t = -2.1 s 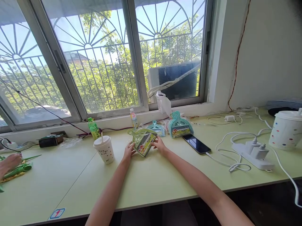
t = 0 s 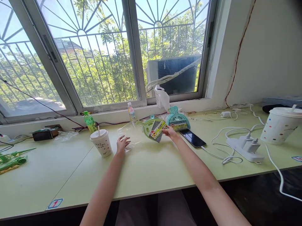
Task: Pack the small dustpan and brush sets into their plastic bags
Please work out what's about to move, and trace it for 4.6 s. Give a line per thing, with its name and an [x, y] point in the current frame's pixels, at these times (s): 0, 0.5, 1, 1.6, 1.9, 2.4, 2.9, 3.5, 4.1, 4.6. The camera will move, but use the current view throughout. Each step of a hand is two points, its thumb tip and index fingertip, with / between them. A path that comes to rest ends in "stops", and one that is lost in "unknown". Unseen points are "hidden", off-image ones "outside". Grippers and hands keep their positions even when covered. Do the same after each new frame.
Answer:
light green dustpan: [151, 128] [154, 126] [155, 127] [156, 128] [155, 128] [154, 129] [142, 137] [138, 140] [140, 141] [142, 142]
green brush with gray bristles: [154, 129] [156, 128] [157, 128] [157, 129] [157, 129] [156, 130] [145, 138] [140, 141] [142, 142] [144, 143]
yellow-green paper label: [158, 130] [160, 128] [160, 128] [160, 129] [160, 129] [159, 129] [148, 136] [161, 136] hidden hidden
clear plastic bag: [133, 143] [130, 138] [128, 137] [125, 134] [122, 134] stops
left hand: [128, 136]/[125, 137] [125, 137]/[126, 137] [131, 139]/[127, 137] [127, 138]/[117, 137] [128, 137]/[126, 136] [131, 137]/[130, 135] [138, 138]/[139, 138] [131, 135]/[134, 136] [132, 135]/[135, 136] [134, 136]/[136, 138]
right hand: [161, 130]/[161, 126] [164, 129]/[165, 126] [164, 129]/[165, 126] [164, 129]/[165, 126] [163, 130]/[165, 126] [162, 130]/[164, 127] [153, 135]/[152, 131] [163, 134]/[162, 131] [154, 133]/[155, 127] [164, 126]/[162, 127]

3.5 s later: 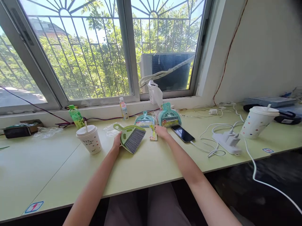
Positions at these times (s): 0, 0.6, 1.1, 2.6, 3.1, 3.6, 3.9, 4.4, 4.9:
light green dustpan: [129, 136] [132, 138] [134, 138] [137, 147] [138, 147] [134, 142] stops
green brush with gray bristles: [132, 137] [134, 139] [136, 140] [138, 146] [138, 147] [143, 143] [146, 141] [149, 141] [149, 141]
yellow-green paper label: [153, 132] hidden hidden [159, 134] stops
left hand: [122, 132]/[125, 132] [123, 132]/[127, 133] [125, 132]/[128, 134] [131, 134]/[130, 141] [131, 134]/[129, 141] [126, 134]/[126, 140] [127, 135]/[127, 141] [124, 135]/[125, 136] [125, 136]/[127, 136]
right hand: [155, 130]/[154, 128] [146, 129]/[147, 123] [157, 123]/[155, 124] [138, 133]/[138, 137] [135, 138]/[137, 138] unknown

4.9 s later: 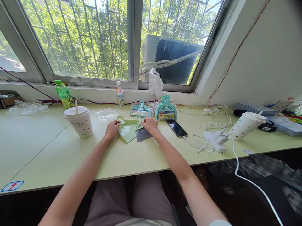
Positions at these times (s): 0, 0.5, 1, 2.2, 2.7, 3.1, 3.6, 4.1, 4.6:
light green dustpan: [127, 130] [128, 130] [130, 131] [135, 137] [138, 137] [140, 137] [138, 138] [133, 131] [131, 128]
green brush with gray bristles: [143, 131] [142, 132] [144, 132] [137, 136] [140, 135] [142, 136] [139, 138] [133, 132] [133, 129]
left hand: [119, 123]/[121, 124] [121, 125]/[121, 125] [124, 126]/[124, 125] [124, 127]/[129, 126] [125, 128]/[130, 127] [126, 130]/[132, 130] [125, 129]/[130, 128] [127, 120]/[130, 119] [128, 126]/[129, 124]
right hand: [142, 121]/[145, 123] [141, 125]/[145, 124] [143, 124]/[146, 123] [130, 128]/[132, 128] [131, 128]/[133, 128] [133, 131]/[133, 127] [131, 132]/[130, 126] [131, 122]/[134, 116] [141, 120]/[141, 116]

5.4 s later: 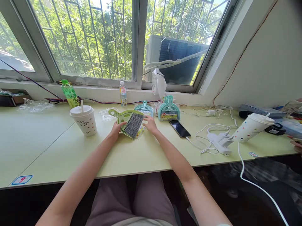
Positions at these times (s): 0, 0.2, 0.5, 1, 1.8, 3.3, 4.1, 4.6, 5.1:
light green dustpan: [129, 122] [128, 122] [128, 122] [132, 125] [132, 127] [135, 121] [136, 121] [133, 122] [131, 123]
green brush with gray bristles: [132, 124] [131, 123] [130, 123] [134, 126] [133, 129] [137, 122] [139, 122] [136, 123] [134, 124]
yellow-green paper label: [140, 132] [139, 130] [140, 132] [146, 125] [136, 131] [138, 121] [139, 121] [137, 123] [135, 124]
clear plastic bag: [106, 115] [106, 115] [106, 115] [106, 115] [106, 115] [106, 126] [109, 126] [109, 122] [116, 113]
left hand: [128, 122]/[125, 119] [126, 122]/[123, 119] [126, 122]/[122, 120] [131, 124]/[129, 121] [134, 131]/[134, 124] [125, 126]/[120, 128] [123, 124]/[120, 122] [113, 122]/[114, 122] [112, 117]/[114, 112]
right hand: [144, 124]/[142, 120] [139, 128]/[140, 123] [144, 126]/[140, 123] [146, 119]/[145, 112] [140, 122]/[137, 118] [141, 122]/[143, 119] [141, 122]/[144, 119] [140, 123]/[142, 120] [138, 125]/[140, 122]

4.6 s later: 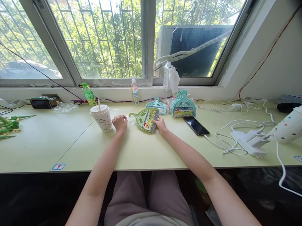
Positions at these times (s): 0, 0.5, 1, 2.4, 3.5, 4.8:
clear plastic bag: [123, 119] [128, 110] [129, 101] [139, 110] [145, 106] [141, 107]
left hand: [126, 119]/[127, 119] [125, 114]/[126, 110] [130, 112]/[119, 106] [139, 116]/[141, 116] [146, 122]/[143, 117] [137, 116]/[140, 116]
right hand: [152, 120]/[153, 116] [150, 121]/[152, 118] [149, 118]/[152, 116] [150, 119]/[154, 117] [157, 115]/[158, 112] [152, 117]/[161, 112]

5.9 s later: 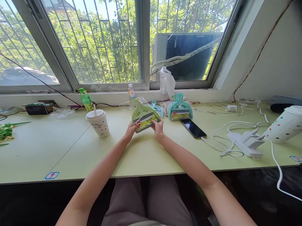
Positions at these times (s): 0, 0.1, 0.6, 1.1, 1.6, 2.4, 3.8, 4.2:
left hand: [142, 123]/[141, 120] [139, 122]/[138, 119] [138, 121]/[140, 118] [132, 120]/[136, 119] [138, 123]/[139, 121] [143, 129]/[142, 122] [144, 128]/[148, 122] [141, 126]/[140, 120]
right hand: [153, 120]/[160, 116] [151, 120]/[158, 117] [148, 120]/[150, 119] [144, 122]/[145, 121] [147, 123]/[148, 121] [151, 120]/[151, 121] [148, 119]/[150, 118] [147, 122]/[149, 120]

